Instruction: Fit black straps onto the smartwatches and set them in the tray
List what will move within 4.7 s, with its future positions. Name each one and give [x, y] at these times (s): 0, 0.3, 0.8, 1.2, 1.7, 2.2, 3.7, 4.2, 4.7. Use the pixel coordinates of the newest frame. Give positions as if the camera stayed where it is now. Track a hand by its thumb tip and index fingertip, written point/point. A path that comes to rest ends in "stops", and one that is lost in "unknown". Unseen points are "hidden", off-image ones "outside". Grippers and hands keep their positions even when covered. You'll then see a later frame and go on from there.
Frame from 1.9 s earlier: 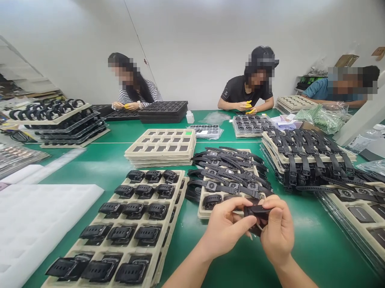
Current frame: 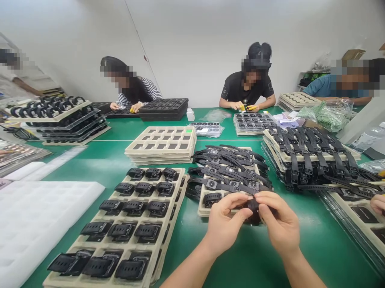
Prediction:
black smartwatch with strap: [253, 211] [251, 212] [257, 222] [265, 219] [259, 202] [259, 202] [254, 202] stops
black smartwatch with strap: [211, 184] [211, 184] [211, 184] [211, 184] [211, 184] [211, 184] [216, 197] [222, 200] [227, 202]
left hand: [251, 209]/[250, 199] [248, 208]/[250, 202] [252, 217]/[255, 215] [254, 226]/[257, 220] [228, 204]/[238, 199] [230, 202]/[239, 199] [200, 175]/[224, 186] unknown
right hand: [260, 205]/[255, 201] [257, 207]/[251, 207] [249, 221]/[249, 213] unknown

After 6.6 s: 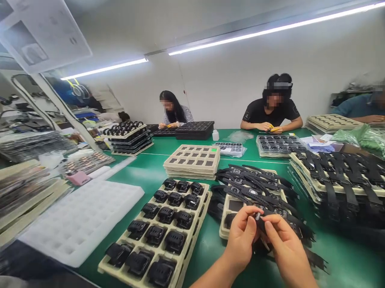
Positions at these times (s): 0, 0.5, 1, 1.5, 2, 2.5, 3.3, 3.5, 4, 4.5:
black smartwatch with strap: [260, 232] [264, 230] [273, 254] [279, 258] [273, 237] [274, 226] [260, 230] [261, 229] [277, 228] [272, 228]
left hand: [252, 216]/[261, 215] [272, 227]/[274, 221] [282, 235]/[288, 253] [283, 240]/[293, 261] [283, 238]/[285, 239] [270, 238]/[279, 230] [246, 205]/[247, 209] [255, 213]/[258, 214] [274, 235]/[272, 219] [275, 232]/[272, 217]
right hand: [264, 222]/[261, 223] [275, 218]/[264, 211] [288, 207]/[285, 215] [292, 204]/[289, 212] [281, 212]/[279, 208] [279, 213]/[271, 216] [262, 235]/[257, 213] [263, 233]/[256, 213] [288, 219]/[282, 224] [278, 222]/[269, 208]

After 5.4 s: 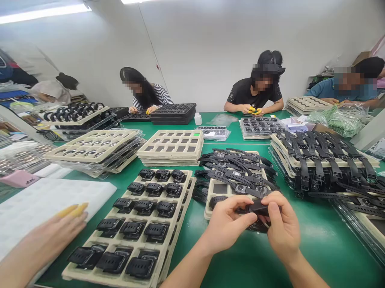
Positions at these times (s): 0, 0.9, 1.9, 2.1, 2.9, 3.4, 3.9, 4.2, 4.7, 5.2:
black smartwatch with strap: [259, 214] [256, 215] [271, 204] [253, 215] [251, 194] [202, 190] [215, 190] stops
black smartwatch with strap: [241, 189] [241, 189] [241, 189] [241, 189] [241, 189] [240, 186] [240, 184] [234, 178] [244, 193] [203, 187]
left hand: [258, 218]/[256, 206] [258, 213]/[253, 206] [229, 207]/[232, 204] [252, 218]/[248, 211] [242, 230]/[245, 228] [258, 237]/[254, 238] [254, 231]/[254, 239] [224, 191]/[229, 175] [244, 186]/[245, 193] [195, 182]/[203, 184]
right hand: [269, 203]/[260, 206] [262, 203]/[251, 204] [259, 192]/[262, 196] [250, 205]/[250, 205] [255, 179]/[255, 181] [207, 182]/[208, 174] [253, 187]/[253, 188] [266, 166]/[258, 173] [275, 184]/[274, 176] [227, 287]/[219, 267]

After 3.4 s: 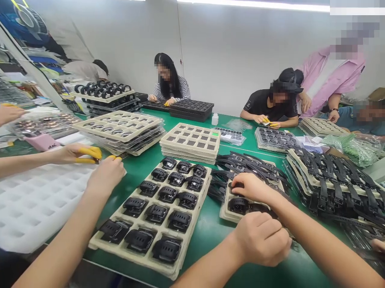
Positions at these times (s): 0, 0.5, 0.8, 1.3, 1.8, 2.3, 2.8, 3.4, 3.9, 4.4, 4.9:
black smartwatch with strap: [259, 192] [260, 189] [273, 182] [282, 198] [237, 185] [237, 190] [243, 202] [259, 195] [267, 194] [274, 204] [272, 205]
small black screen film: hidden hidden hidden hidden [241, 272] [241, 284] [262, 265] [280, 202] [283, 208] [277, 208] [274, 207]
left hand: [288, 241]/[283, 242] [285, 235]/[283, 243] [268, 191]/[275, 177] [289, 190]/[282, 197] [236, 178]/[239, 181] [222, 183]/[243, 183] [242, 188]/[247, 191] [283, 200]/[266, 188] [258, 185]/[274, 187] [258, 190]/[283, 192] [259, 193]/[285, 195]
right hand: [231, 181]/[231, 174] [274, 194]/[274, 196] [308, 177]/[296, 181] [315, 194]/[316, 187] [241, 286]/[233, 265] [244, 286]/outside [263, 266]/[258, 266] [288, 206]/[284, 199] [291, 207]/[287, 204] [284, 207]/[280, 207] [283, 206]/[279, 207]

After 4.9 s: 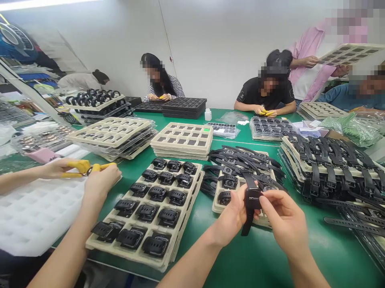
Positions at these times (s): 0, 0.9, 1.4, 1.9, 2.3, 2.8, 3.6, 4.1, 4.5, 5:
black smartwatch with strap: [252, 198] [252, 196] [239, 194] [265, 211] [261, 206] [263, 205] [260, 208] [257, 212] [254, 211] [253, 210]
left hand: [233, 187]/[265, 186] [238, 193]/[262, 185] [240, 183]/[244, 187] [261, 201]/[263, 219] [259, 203]/[256, 192] [266, 207]/[270, 197] [259, 212]/[261, 208] [251, 193]/[253, 189] [249, 194]/[258, 192] [257, 200]/[255, 190]
right hand: [261, 198]/[260, 199] [258, 196]/[258, 199] [266, 211]/[259, 211] [295, 193]/[275, 201] [265, 187]/[259, 192] [270, 191]/[267, 199] [273, 188]/[269, 197] [268, 200]/[255, 195] [264, 197]/[256, 201] [260, 197]/[254, 200]

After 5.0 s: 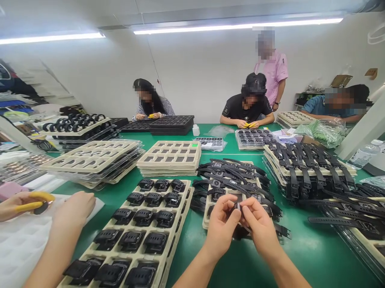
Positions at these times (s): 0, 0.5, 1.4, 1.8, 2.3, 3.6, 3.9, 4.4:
black smartwatch with strap: [238, 220] [239, 222] [248, 245] [245, 239] [244, 236] [248, 211] [242, 209] [234, 217]
left hand: [240, 210]/[240, 200] [242, 212]/[245, 204] [254, 227]/[260, 245] [243, 214]/[249, 235] [246, 215]/[255, 232] [240, 221]/[248, 212] [237, 216]/[243, 210] [227, 201]/[232, 207]
right hand: [243, 206]/[240, 211] [243, 205]/[239, 200] [262, 194]/[259, 196] [246, 204]/[244, 218] [248, 199]/[241, 207] [253, 203]/[242, 209] [248, 207]/[236, 215] [243, 213]/[232, 198]

